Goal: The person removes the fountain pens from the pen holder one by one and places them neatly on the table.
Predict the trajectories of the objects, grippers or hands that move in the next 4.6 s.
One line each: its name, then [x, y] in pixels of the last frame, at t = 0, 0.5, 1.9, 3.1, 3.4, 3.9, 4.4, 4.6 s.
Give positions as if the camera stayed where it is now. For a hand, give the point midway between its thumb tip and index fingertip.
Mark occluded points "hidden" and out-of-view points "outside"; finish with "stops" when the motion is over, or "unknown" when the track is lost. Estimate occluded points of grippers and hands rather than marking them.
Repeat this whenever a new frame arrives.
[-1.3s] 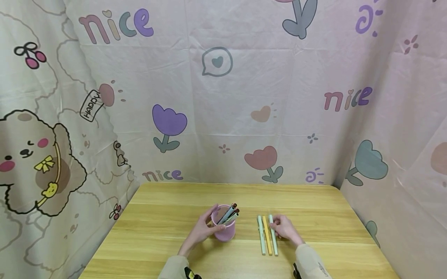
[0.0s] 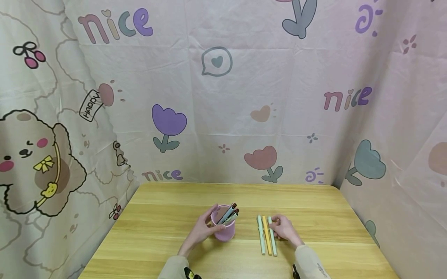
right hand: [268, 226] [267, 225] [266, 220] [234, 217] [232, 218] stops

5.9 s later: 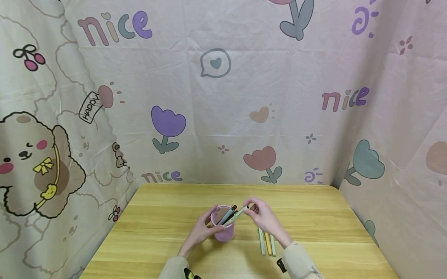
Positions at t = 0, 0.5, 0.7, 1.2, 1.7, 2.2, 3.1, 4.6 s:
light green fountain pen: [235, 217] [245, 208] [251, 202] [262, 203] [272, 202] [276, 213] [280, 229] [278, 234]
right hand: [239, 212] [253, 201] [260, 197] [270, 194] [274, 197] [274, 201] [275, 222] [272, 228]

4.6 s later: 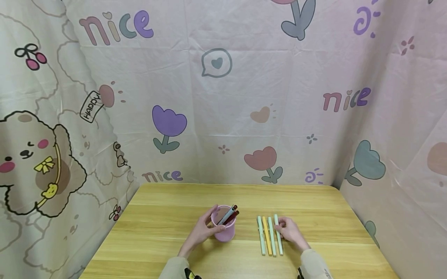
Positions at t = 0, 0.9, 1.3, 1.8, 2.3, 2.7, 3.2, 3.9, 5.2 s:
right hand: [272, 228] [273, 228] [273, 228] [273, 228] [273, 227] [272, 227] [272, 227] [268, 220] [231, 218]

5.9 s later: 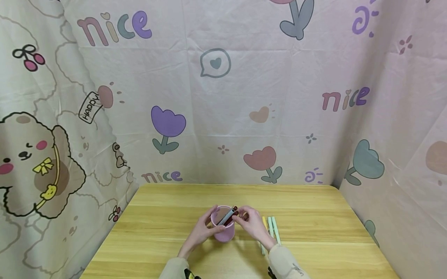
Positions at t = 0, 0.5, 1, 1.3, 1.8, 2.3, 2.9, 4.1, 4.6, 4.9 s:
dark red fountain pen: [230, 219] [232, 218] [237, 214] [244, 210] [256, 204] [264, 203] [277, 213] [287, 229] [286, 234] [285, 235]
right hand: [229, 218] [233, 215] [240, 210] [247, 206] [263, 200] [273, 201] [284, 204] [285, 212] [281, 217] [279, 218]

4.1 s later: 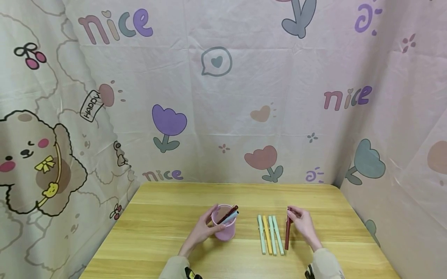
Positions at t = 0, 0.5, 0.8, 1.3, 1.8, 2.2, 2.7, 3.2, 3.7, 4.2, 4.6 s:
dark red fountain pen: [288, 229] [287, 233] [286, 234] [284, 235] stops
right hand: [286, 212] [282, 216] [280, 217] [278, 219] [280, 222] stops

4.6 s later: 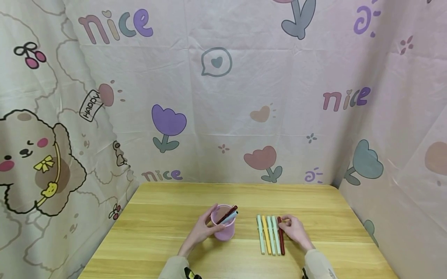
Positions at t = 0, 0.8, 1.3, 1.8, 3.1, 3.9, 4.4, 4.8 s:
light blue fountain pen: [229, 219] [229, 219] [229, 219] [229, 219] [230, 218] [235, 215] [245, 211] [254, 211]
right hand: [278, 224] [266, 217] [244, 218] [232, 217] [230, 216] [240, 211] [251, 206] [262, 205]

